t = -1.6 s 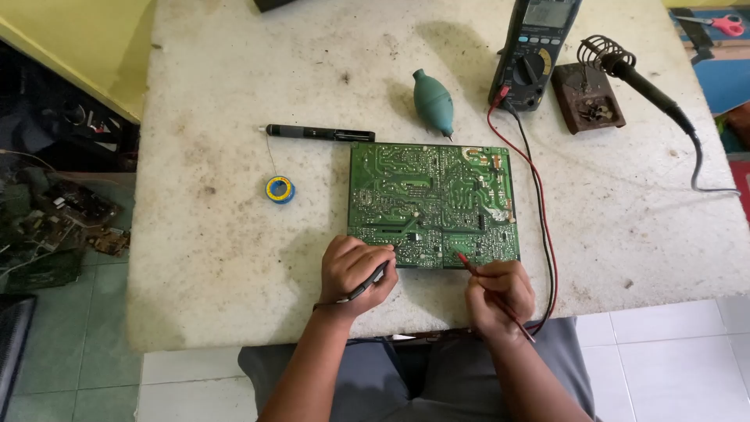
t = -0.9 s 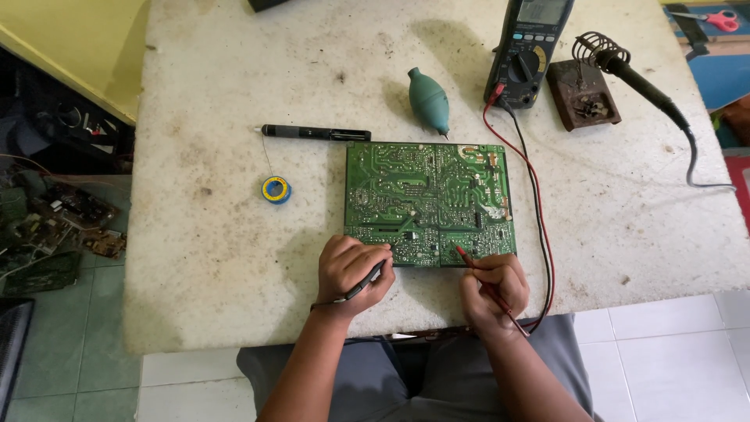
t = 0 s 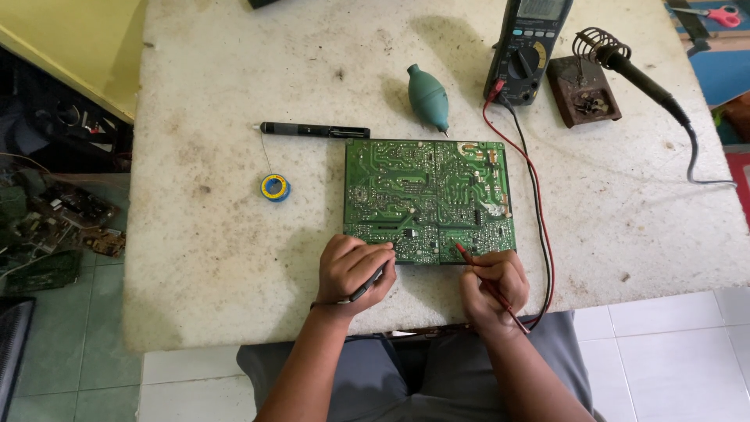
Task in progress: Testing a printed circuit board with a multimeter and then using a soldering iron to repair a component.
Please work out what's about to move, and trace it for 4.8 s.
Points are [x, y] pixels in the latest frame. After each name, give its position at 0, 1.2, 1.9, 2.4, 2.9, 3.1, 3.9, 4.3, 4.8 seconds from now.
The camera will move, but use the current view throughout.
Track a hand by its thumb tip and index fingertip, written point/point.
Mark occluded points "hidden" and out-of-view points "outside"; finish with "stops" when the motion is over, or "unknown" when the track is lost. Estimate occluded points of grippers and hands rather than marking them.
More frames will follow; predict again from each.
black multimeter probe: [367, 284] [368, 282] [368, 282] [367, 283] [367, 283] [367, 283] [367, 283] [367, 284] [394, 313]
left hand: [392, 253]/[395, 255] [392, 252]/[395, 255] [392, 254]/[395, 255] [393, 254]/[396, 255] [393, 254]/[396, 255] [393, 254]/[396, 255] [391, 254]/[395, 255] [392, 254]/[395, 254] [419, 288]/[419, 290]
right hand: [471, 264]/[477, 275] [472, 265]/[475, 274] [472, 264]/[476, 275] [472, 265]/[475, 276] [471, 264]/[476, 275] [471, 264]/[476, 275] [475, 284]/[482, 295] stops

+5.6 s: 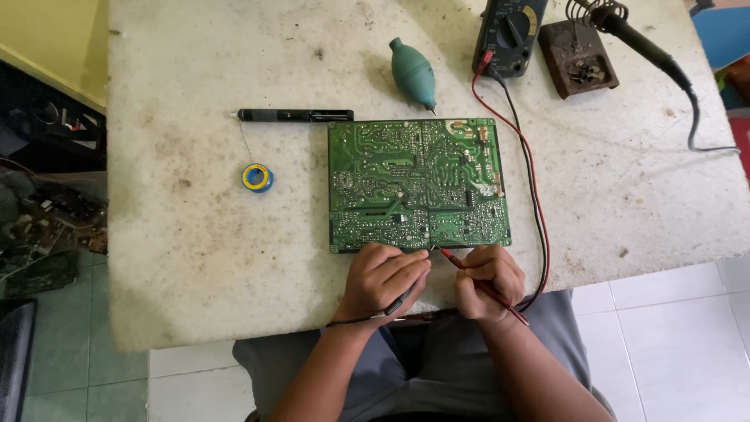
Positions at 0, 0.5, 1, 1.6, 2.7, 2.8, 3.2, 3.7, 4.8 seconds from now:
red multimeter probe: [482, 284] [482, 285] [481, 284] [482, 284] [482, 285] [482, 284] [482, 284] [481, 284] [493, 268]
right hand: [464, 267]/[470, 279] [465, 268]/[470, 279] [465, 267]/[470, 278] [465, 268]/[470, 279] [464, 267]/[470, 279] [464, 267]/[470, 278] [464, 267]/[471, 279] [465, 267]/[470, 279] [476, 247]/[483, 261]

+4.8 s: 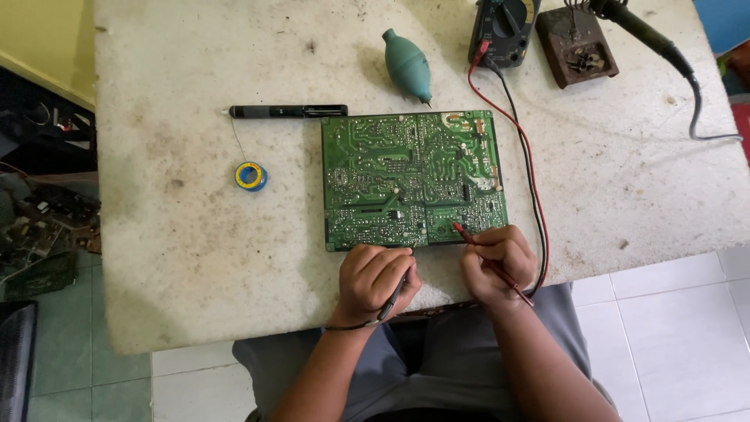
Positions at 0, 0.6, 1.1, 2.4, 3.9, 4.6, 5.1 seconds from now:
black multimeter probe: [394, 297] [392, 297] [393, 297] [394, 296] [355, 251] [384, 258] [387, 257]
left hand: [413, 263]/[413, 261] [414, 262]/[414, 260] [413, 262]/[414, 260] [415, 263]/[416, 262] [381, 214]/[385, 215] [405, 230]/[406, 229] [405, 228]/[407, 228]

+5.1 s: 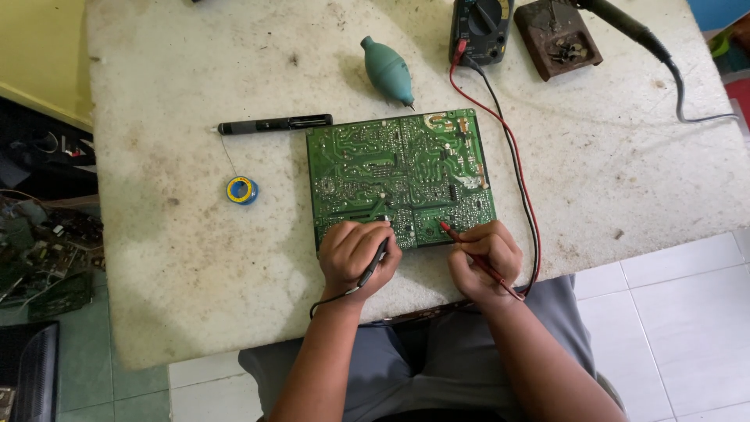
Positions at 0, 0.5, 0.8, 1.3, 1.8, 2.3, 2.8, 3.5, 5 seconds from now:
red multimeter probe: [480, 260] [480, 260] [480, 260] [480, 260] [481, 261] [494, 207] [474, 214] stops
right hand: [462, 242]/[466, 252] [462, 241]/[466, 251] [463, 242]/[465, 252] [463, 241]/[465, 251] [462, 242]/[466, 252] [473, 200]/[488, 202] [455, 204]/[464, 211] stops

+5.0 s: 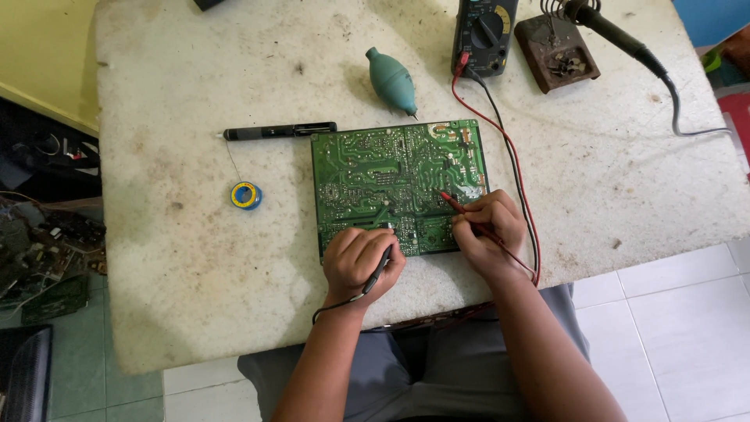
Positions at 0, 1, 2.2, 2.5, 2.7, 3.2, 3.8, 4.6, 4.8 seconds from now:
black multimeter probe: [379, 270] [379, 274] [374, 214] stops
left hand: [393, 241]/[394, 241] [395, 242]/[398, 241] [394, 189]/[393, 184] stops

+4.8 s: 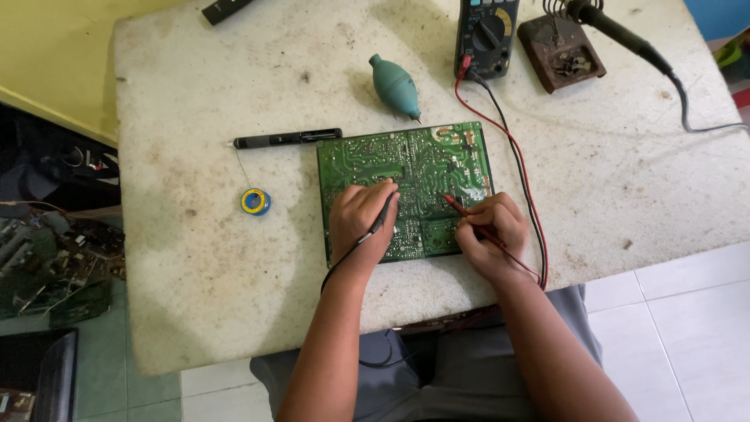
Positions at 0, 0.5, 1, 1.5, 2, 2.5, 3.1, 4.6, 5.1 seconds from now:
left hand: [398, 192]/[397, 186] [398, 192]/[397, 186] [398, 193]/[397, 186] [398, 193]/[397, 186] [398, 193]/[397, 186] [398, 192]/[397, 186] [402, 203]/[402, 201] stops

